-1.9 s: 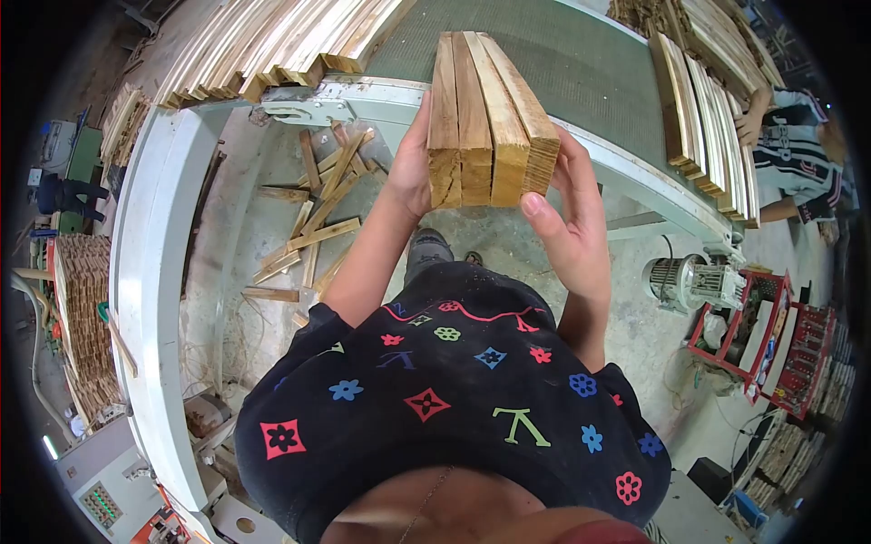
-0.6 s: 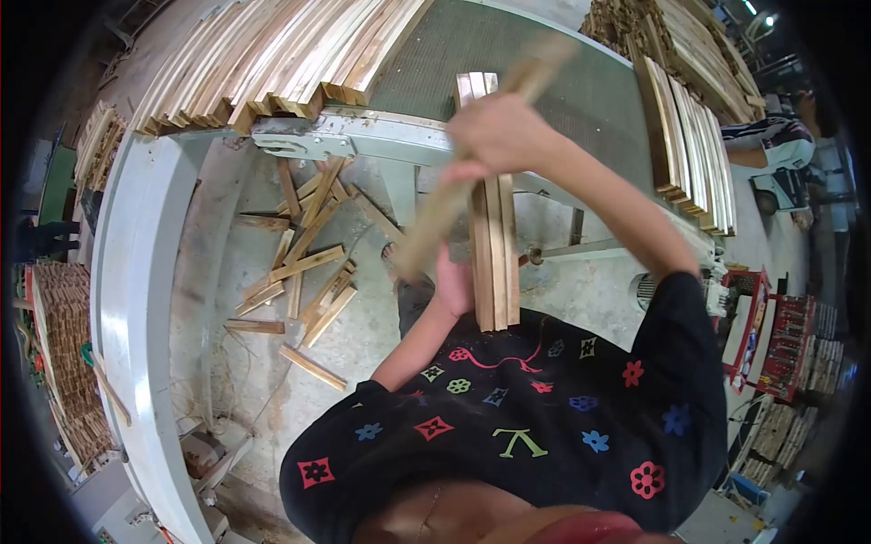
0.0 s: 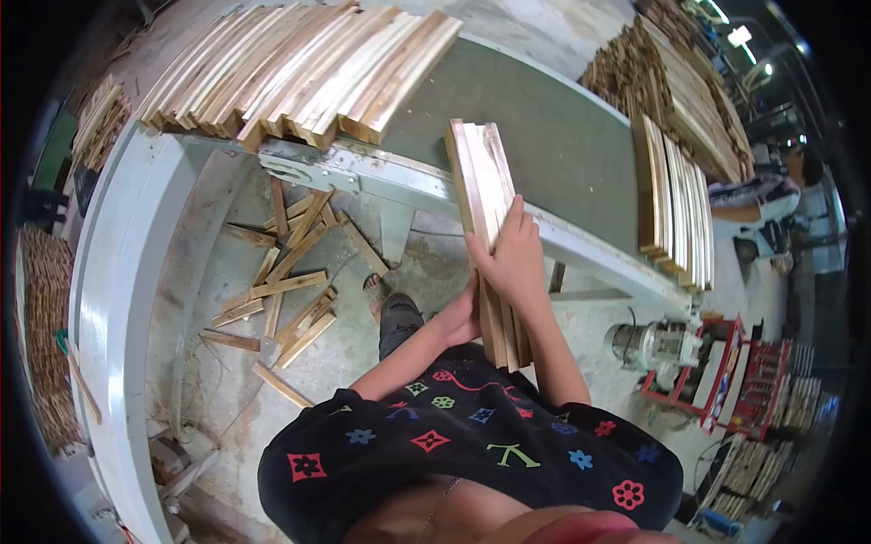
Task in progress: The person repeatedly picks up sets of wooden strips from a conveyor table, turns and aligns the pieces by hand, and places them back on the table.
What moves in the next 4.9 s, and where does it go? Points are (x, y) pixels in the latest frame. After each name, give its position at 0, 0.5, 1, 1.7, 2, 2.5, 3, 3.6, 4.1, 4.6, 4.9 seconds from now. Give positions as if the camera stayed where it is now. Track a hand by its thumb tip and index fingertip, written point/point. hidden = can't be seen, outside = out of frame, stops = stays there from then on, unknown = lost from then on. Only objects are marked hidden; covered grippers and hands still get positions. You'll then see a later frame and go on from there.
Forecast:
bundle of wooden strips: (490, 238) (432, 98) (412, 99) stops
bundle of wooden strips: (653, 186) (653, 186) (645, 173) (527, 221) (502, 275) (500, 262) (516, 236) (519, 235) (527, 272) (498, 271) (494, 266)
left hand: (473, 266)/(508, 275) (427, 282)/(424, 278) (338, 363)/(344, 375) (509, 266)/(542, 287) (484, 290)/(523, 304) (470, 276)/(508, 288) (475, 211)/(529, 215) (490, 214)/(541, 223) (487, 254)/(550, 271) (453, 274)/(504, 289) (451, 277)/(498, 288)
right hand: (470, 238)/(522, 201) (474, 69)/(481, 83) (642, 196)/(661, 199) (532, 304)/(579, 283) (529, 286)/(535, 259) (527, 272)/(530, 241) (563, 398)/(597, 320) (545, 369)/(619, 336) (552, 366)/(552, 356) (513, 377)/(524, 368) (503, 379)/(518, 361)

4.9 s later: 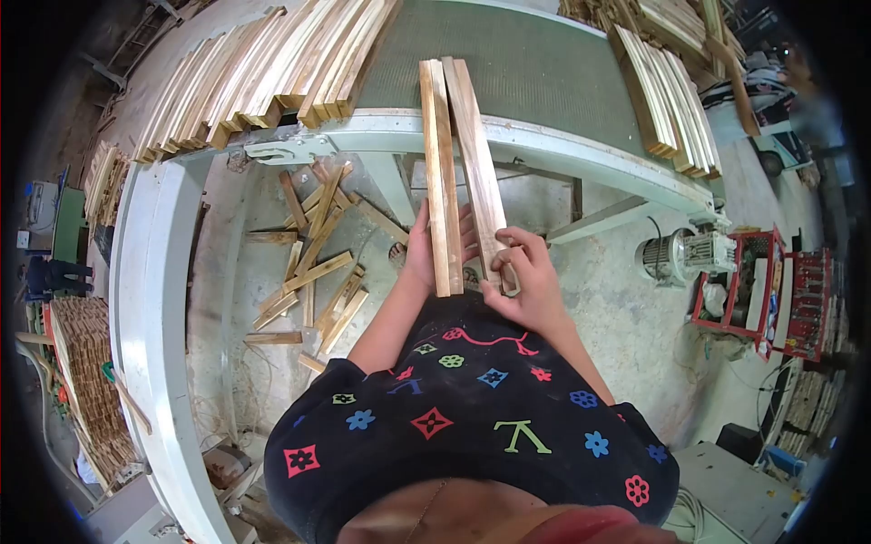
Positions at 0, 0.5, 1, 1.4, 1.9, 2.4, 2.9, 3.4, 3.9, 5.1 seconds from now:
bundle of wooden strips: (460, 174) (463, 171) (468, 176) (459, 187) (446, 182) (458, 167) (442, 147) (350, 61) stops
bundle of wooden strips: (642, 92) (642, 92) (642, 92) (642, 92) (642, 92) (642, 92) (642, 92) (642, 92) (621, 80) (503, 172)
left hand: (423, 196)/(478, 200) (427, 200)/(481, 203) (427, 205)/(483, 212) (433, 209)/(490, 214) (425, 209)/(490, 218) (447, 213)/(499, 218) (435, 187)/(482, 193) (391, 256)/(404, 260) (358, 315)/(366, 329) (470, 208)/(528, 228)
right hand: (491, 285)/(501, 261) (472, 165)/(492, 139) (510, 176)/(500, 171) (487, 176)/(494, 151) (417, 203)/(394, 165) (468, 116)/(485, 111) (426, 159)/(471, 112) (419, 32)/(438, 25) (621, 93)/(650, 92) (581, 177)/(583, 160)

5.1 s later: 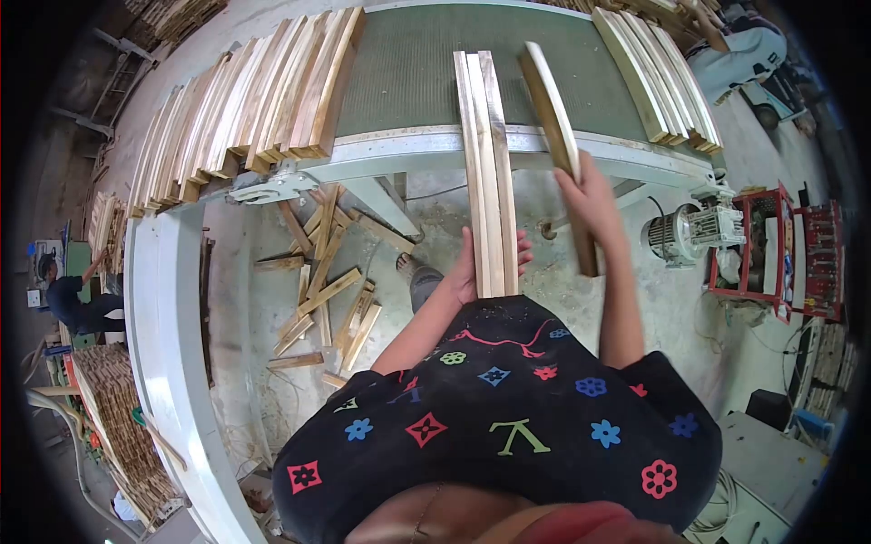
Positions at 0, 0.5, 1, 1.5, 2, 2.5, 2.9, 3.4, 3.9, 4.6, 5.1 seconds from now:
bundle of wooden strips: (493, 174) (477, 191) (489, 207) (476, 198) (477, 182) (468, 174) (475, 172) (468, 165) (458, 188) (460, 182) (479, 165)
left hand: (458, 223)/(522, 234) (451, 250)/(510, 254) (451, 262)/(492, 265) (449, 252)/(500, 250) (425, 199)/(490, 183) (408, 183)/(479, 164) (412, 170)/(482, 153) (401, 160)/(471, 144) (432, 235)/(486, 228) (436, 250)/(470, 250) (462, 224)/(500, 230)
right hand: (568, 175)/(568, 156) (601, 154)/(584, 145) (522, 180)/(515, 184) (492, 205)/(496, 182) (503, 292)/(515, 194) (488, 258)/(500, 177) (501, 253)/(517, 171) (492, 235)/(498, 152) (472, 174)/(477, 153) (454, 234)/(424, 225) (442, 127)/(444, 112)

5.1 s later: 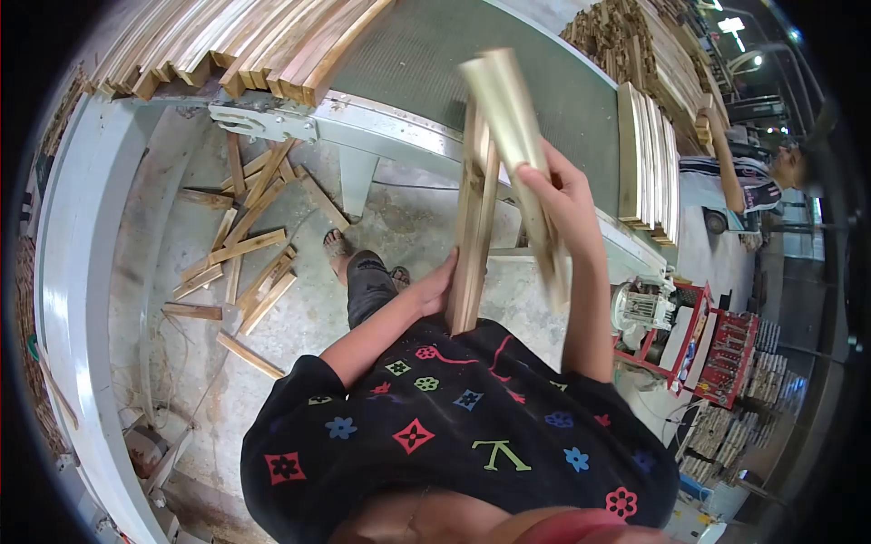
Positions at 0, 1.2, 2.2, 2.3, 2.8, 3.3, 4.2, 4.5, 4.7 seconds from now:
bundle of wooden strips: (497, 197) (460, 210) (453, 191) (468, 187) (500, 186) (449, 184) (384, 38) (372, 36) (372, 36)
bundle of wooden strips: (633, 152) (633, 152) (633, 152) (633, 152) (633, 152) (633, 152) (633, 152) (633, 152) (615, 129)
left hand: (453, 244)/(482, 261) (422, 230)/(465, 241) (410, 198)/(455, 203) (415, 183)/(459, 186) (424, 139)/(483, 141) (417, 188)/(473, 199) (335, 204)/(389, 215) (303, 265)/(316, 277) (301, 283)/(305, 295)
right hand: (522, 166)/(520, 146) (499, 255)/(484, 242) (495, 237)/(488, 192) (512, 269)/(496, 209) (562, 298)/(587, 215) (479, 165)/(476, 147) (371, 5)/outside (482, 61)/(492, 46) (619, 173)/(653, 181)

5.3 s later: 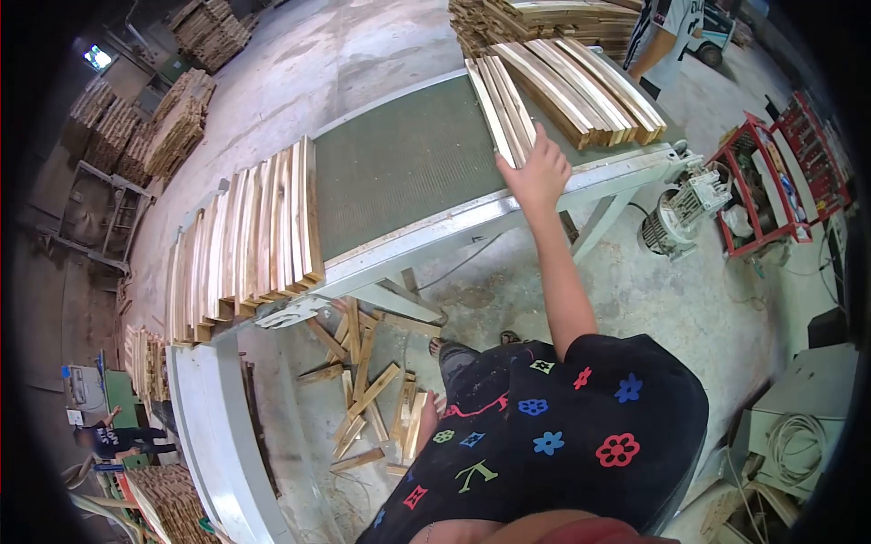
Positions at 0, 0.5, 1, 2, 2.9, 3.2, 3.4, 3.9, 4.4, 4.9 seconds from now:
bundle of wooden strips: (506, 116) (472, 199) (450, 255) (447, 283) (465, 282) (468, 279) (464, 279) (471, 274) (444, 289) (431, 292)
left hand: (429, 389)/(437, 393) (454, 330)/(489, 323) (416, 280)/(474, 252) (424, 314)/(468, 281) (448, 321)/(505, 310) (451, 321)/(503, 309) (449, 319)/(505, 313) (451, 317)/(503, 309) (425, 323)/(471, 308) (409, 331)/(453, 315)
right hand: (500, 160)/(538, 129) (478, 250)/(495, 203) (499, 339)/(467, 313) (461, 361)/(469, 316) (515, 214)/(494, 217) (465, 262)/(468, 237) (478, 259)/(478, 225) (476, 245)/(472, 236) (516, 276)/(497, 242) (464, 295)/(458, 296)

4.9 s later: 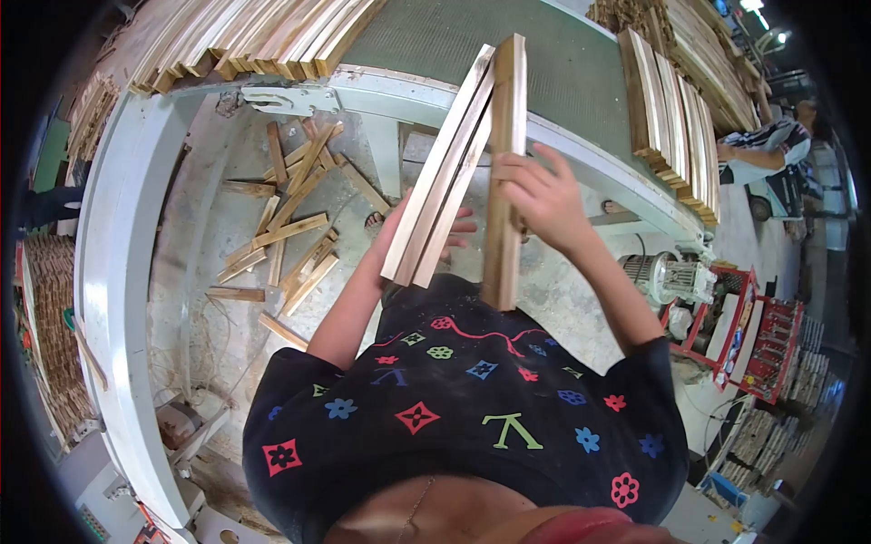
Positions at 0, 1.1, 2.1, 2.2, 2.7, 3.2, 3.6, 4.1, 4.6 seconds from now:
bundle of wooden strips: (460, 166) (420, 68) (450, 169) (448, 163) (375, 8) stops
bundle of wooden strips: (644, 98) (644, 98) (644, 98) (644, 98) (644, 98) (644, 98) (618, 83) (604, 69) (594, 68)
left hand: (411, 187)/(462, 202) (450, 167)/(470, 155) (422, 207)/(471, 212) (419, 206)/(460, 207) (338, 216)/(378, 217) (336, 265)/(337, 278) (389, 219)/(391, 226) (352, 271)/(353, 279) (360, 283)/(364, 291)
right hand: (514, 192)/(509, 189) (426, 118)/(473, 72) (453, 166)/(488, 128) (422, 165)/(468, 114) outside (608, 181)/(614, 174) (625, 135)/(668, 165) (603, 95)/(648, 116) (572, 76)/(624, 66)

